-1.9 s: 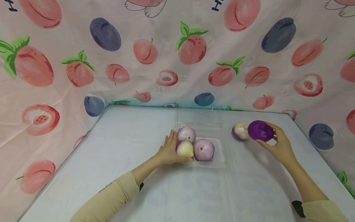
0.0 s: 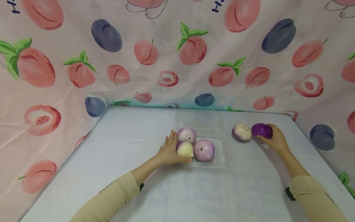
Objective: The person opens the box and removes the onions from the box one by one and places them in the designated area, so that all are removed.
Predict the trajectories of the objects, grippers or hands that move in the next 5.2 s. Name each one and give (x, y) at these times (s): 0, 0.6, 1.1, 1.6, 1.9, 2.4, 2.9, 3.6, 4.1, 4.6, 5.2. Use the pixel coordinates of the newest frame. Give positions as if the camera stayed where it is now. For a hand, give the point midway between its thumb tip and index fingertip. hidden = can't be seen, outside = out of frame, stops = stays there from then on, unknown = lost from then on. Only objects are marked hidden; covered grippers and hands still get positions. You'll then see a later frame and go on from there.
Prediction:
right hand: (264, 130) (261, 130) (262, 130) (262, 127) (262, 123) (252, 119) (238, 120) (221, 130) (211, 139) (209, 143) (207, 147)

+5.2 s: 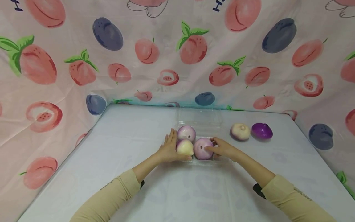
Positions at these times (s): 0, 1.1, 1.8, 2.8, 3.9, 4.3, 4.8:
purple onion with pale pink base: (204, 149) (207, 142) (211, 137) (223, 134) (239, 130) (243, 129) (251, 129)
right hand: (207, 145) (212, 139) (216, 135) (226, 133) (242, 125) (248, 124) (255, 126)

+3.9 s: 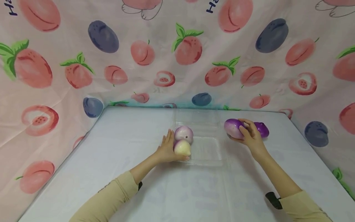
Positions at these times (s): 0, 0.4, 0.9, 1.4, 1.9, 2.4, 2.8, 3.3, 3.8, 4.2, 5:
purple onion with pale pink base: (235, 129) (238, 128) (247, 128) (256, 128) (266, 128) (273, 130) (279, 130) (282, 129) (280, 129) (278, 131) (276, 130)
right hand: (237, 124) (244, 123) (250, 125) (259, 125) (271, 125) (277, 127) (283, 128) (285, 126) (283, 127) stops

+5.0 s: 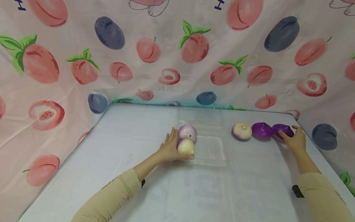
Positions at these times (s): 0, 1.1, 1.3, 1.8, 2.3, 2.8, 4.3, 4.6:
right hand: (288, 128) (272, 123) (266, 124) (244, 126) (219, 134) (206, 139) (186, 144) (187, 146)

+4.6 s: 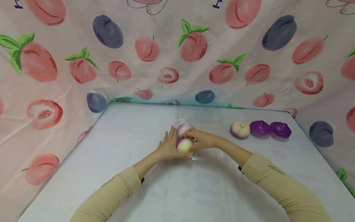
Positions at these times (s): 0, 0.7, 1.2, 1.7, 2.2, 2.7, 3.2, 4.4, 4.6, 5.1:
cream-topped onion: (185, 146) (188, 145) (193, 142) (199, 140) (202, 139) (209, 142) (220, 143) (245, 142) (246, 143) (246, 145)
right hand: (186, 144) (188, 141) (194, 140) (199, 138) (204, 136) (210, 139) (222, 138) (248, 134) stops

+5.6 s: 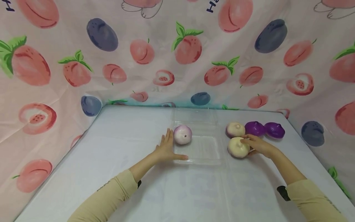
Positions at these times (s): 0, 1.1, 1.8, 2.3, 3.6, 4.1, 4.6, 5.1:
right hand: (241, 140) (242, 144) (241, 143) (238, 135) (202, 130) (186, 130) (181, 129) (180, 130)

